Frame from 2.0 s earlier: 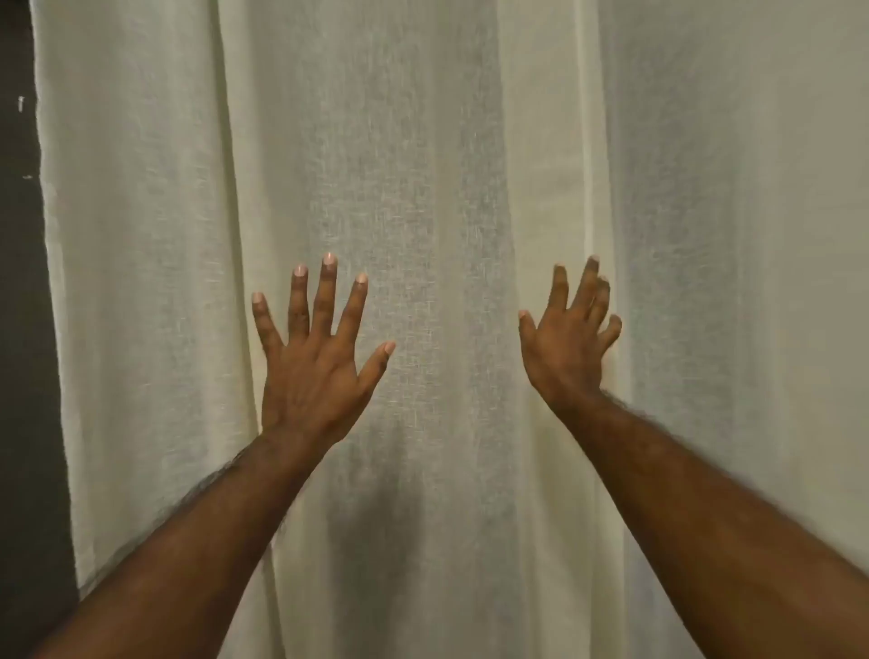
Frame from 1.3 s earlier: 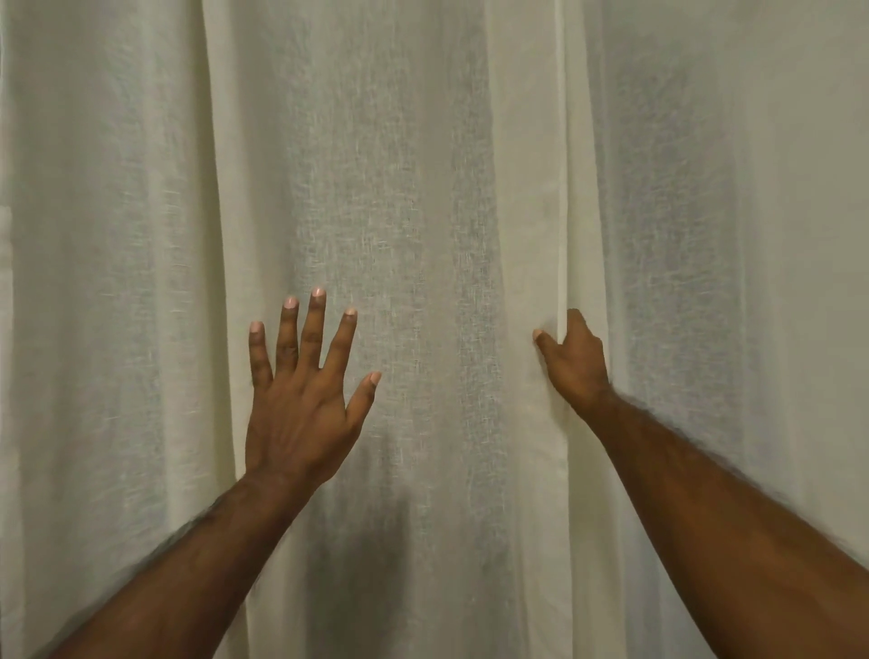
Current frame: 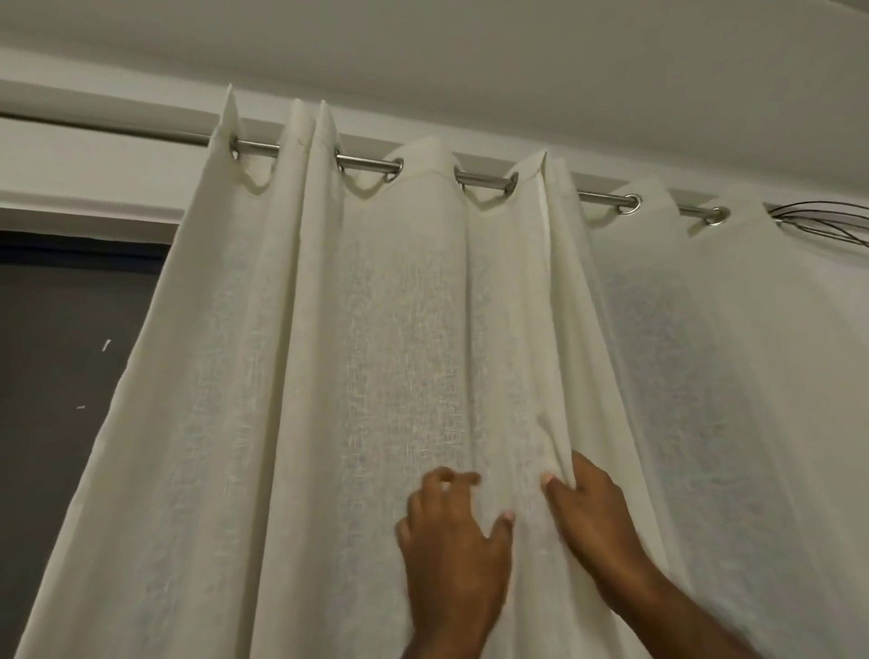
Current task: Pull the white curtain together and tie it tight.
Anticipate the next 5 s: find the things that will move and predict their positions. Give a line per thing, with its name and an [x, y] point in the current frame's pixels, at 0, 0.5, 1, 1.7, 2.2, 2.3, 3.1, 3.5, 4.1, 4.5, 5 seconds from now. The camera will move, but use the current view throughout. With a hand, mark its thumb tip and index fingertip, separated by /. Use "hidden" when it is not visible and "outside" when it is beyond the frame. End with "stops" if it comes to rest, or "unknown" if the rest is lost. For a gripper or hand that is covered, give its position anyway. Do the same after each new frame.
white curtain panel: [367, 421] [350, 422] [219, 431] [268, 411] [206, 409] [183, 410] [181, 425] [180, 404] [19, 402] [96, 410] [114, 411]
left hand: [518, 505]/[481, 470] [424, 513]/[416, 538] [304, 523]/[276, 560] [308, 486]/[306, 509] [186, 498]/[160, 533] [129, 501]/[98, 535] [210, 499]/[201, 478] [199, 504]/[211, 497] outside [72, 541]/[82, 511] [100, 538]/[108, 472]
right hand: [550, 471]/[537, 455] [527, 469]/[519, 486] [350, 453]/[346, 461] [406, 472]/[411, 457] [256, 473]/[244, 504] [189, 466]/[180, 498] [288, 472]/[285, 469] [274, 466]/[269, 463] [5, 464]/[10, 478] [142, 493]/[130, 500] [133, 519]/[119, 531]

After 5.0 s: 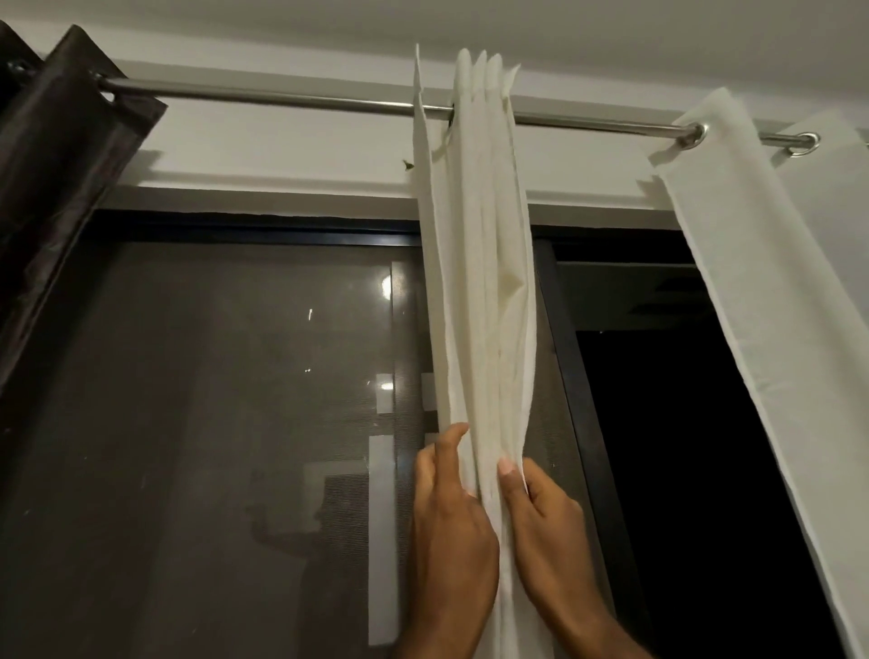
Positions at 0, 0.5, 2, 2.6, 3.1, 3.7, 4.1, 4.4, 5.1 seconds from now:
white curtain panel: [485, 360] [489, 365] outside outside outside outside outside outside outside
left hand: [472, 476]/[471, 418] [503, 484]/[505, 484] outside outside outside outside outside outside outside
right hand: [504, 459]/[483, 471] [512, 516]/[508, 555] outside outside outside outside outside outside outside

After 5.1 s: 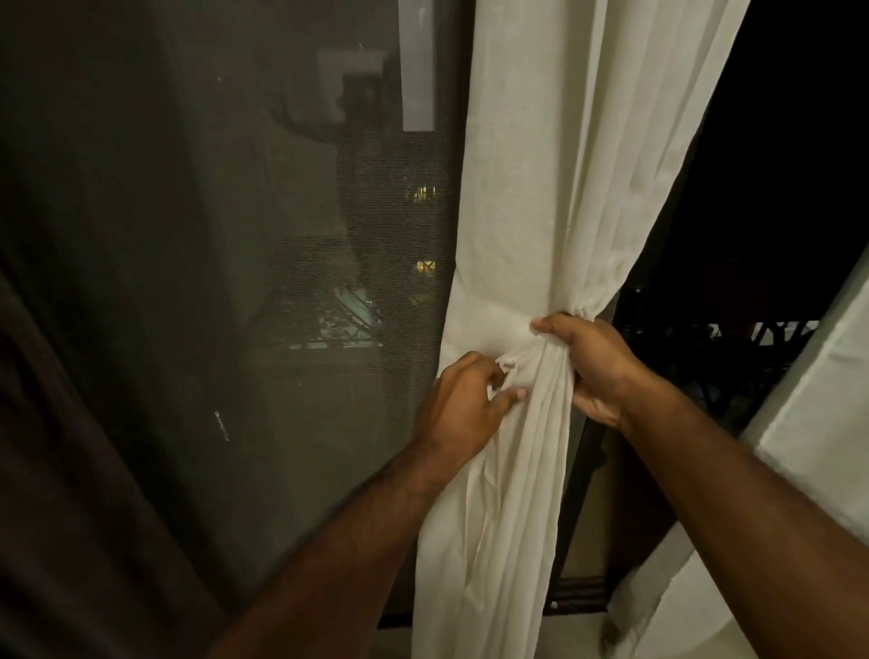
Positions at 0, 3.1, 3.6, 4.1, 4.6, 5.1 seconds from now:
white curtain panel: [530, 292] hidden hidden [538, 247] [509, 249] [495, 238]
white fabric tie strap: [494, 421] hidden hidden [469, 264] [401, 270] [387, 311]

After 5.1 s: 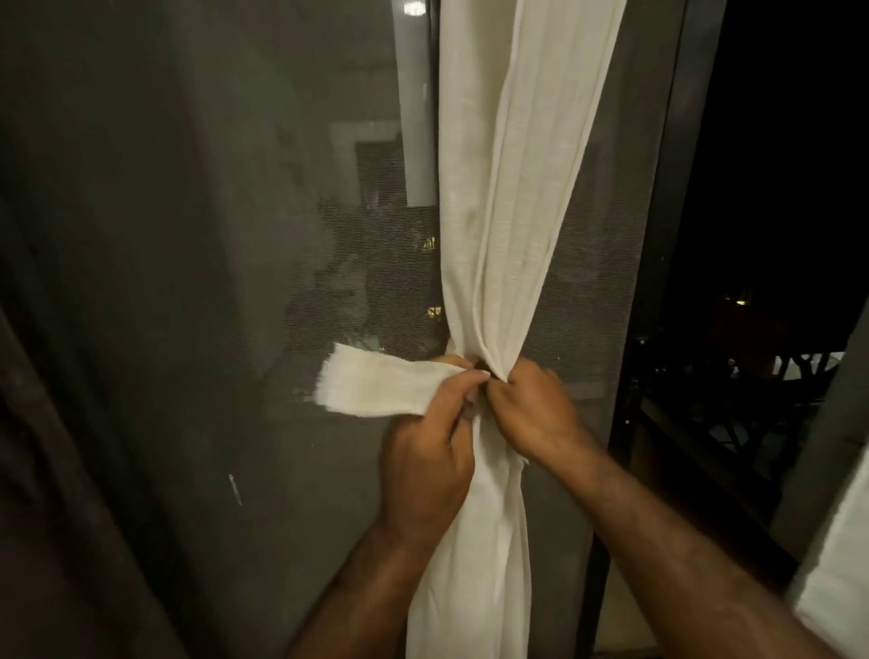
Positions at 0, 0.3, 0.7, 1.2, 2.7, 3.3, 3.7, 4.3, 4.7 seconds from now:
white curtain panel: [489, 306] [485, 308] [497, 308] [476, 302] [497, 299] [504, 306] [513, 310] [536, 283] [541, 230]
white fabric tie strap: [387, 383] [483, 398] [546, 412] [573, 410] [521, 429] [516, 389] [532, 402] [568, 405] [524, 386]
left hand: [461, 396]/[477, 371] [499, 413]/[515, 374] [561, 445]/[578, 409] [536, 351]/[458, 309] [513, 389]/[519, 311] [515, 421]/[508, 398] [519, 395]/[510, 397] [564, 416]/[543, 377] [648, 367]/[637, 352]
right hand: [479, 365]/[465, 364] [479, 433]/[488, 361] [508, 427]/[498, 410] [516, 386]/[495, 369] [493, 425]/[498, 394] [517, 409]/[517, 373] [533, 423]/[534, 389] [586, 403]/[578, 363] [656, 325]/[644, 316]

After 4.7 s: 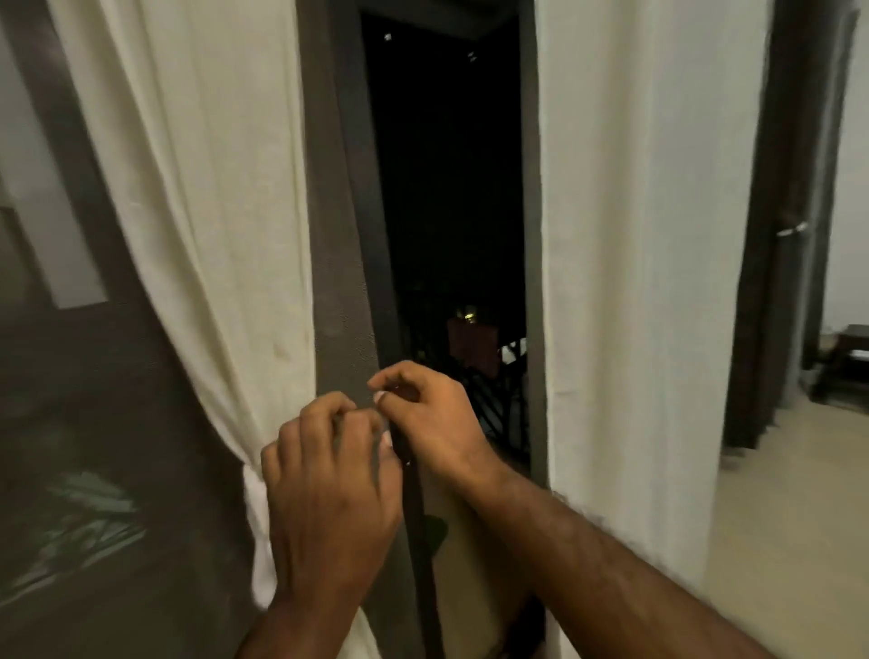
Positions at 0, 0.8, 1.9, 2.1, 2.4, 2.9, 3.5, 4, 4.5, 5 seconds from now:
white curtain panel: [645, 299] [645, 299] [645, 299] [645, 126] [641, 104] [638, 17] [603, 16] [614, 25] [627, 21] [631, 21]
left hand: [380, 444]/[367, 432] [668, 222]/[657, 219] [725, 148]/[696, 121] [700, 152]/[696, 112] [669, 151]/[689, 116] [670, 119]/[683, 89] [613, 89]/[617, 59] [686, 92]/[687, 81] [618, 60]/outside [642, 40]/[644, 71]
right hand: [381, 393]/[370, 387] [723, 224]/[721, 219] [736, 146]/[754, 139] [718, 136]/[719, 136] [716, 117]/[703, 128] [703, 92]/[698, 113] [621, 50]/[602, 69] [667, 52]/[662, 62] [694, 59]/[682, 72] [668, 46]/[658, 72]

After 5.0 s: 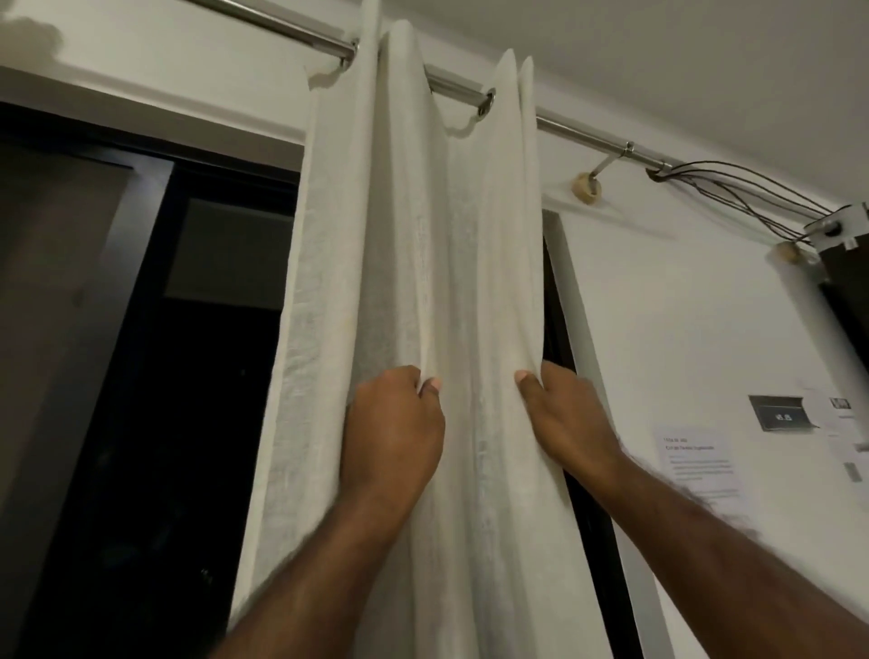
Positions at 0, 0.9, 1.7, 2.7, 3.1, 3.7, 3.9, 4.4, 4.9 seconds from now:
white curtain panel: [414, 347] [321, 339] [351, 331] [398, 526] [361, 657] outside outside outside outside
left hand: [430, 370]/[421, 415] [357, 405]/[376, 415] [364, 382]/[375, 367] [386, 561]/[399, 496] outside/[388, 602] outside/[263, 609] outside/[255, 608] outside/[281, 631] outside
right hand: [523, 364]/[522, 398] [343, 330]/[367, 382] [384, 383]/[376, 380] [352, 556]/[371, 523] [381, 618]/[334, 610] outside outside outside outside

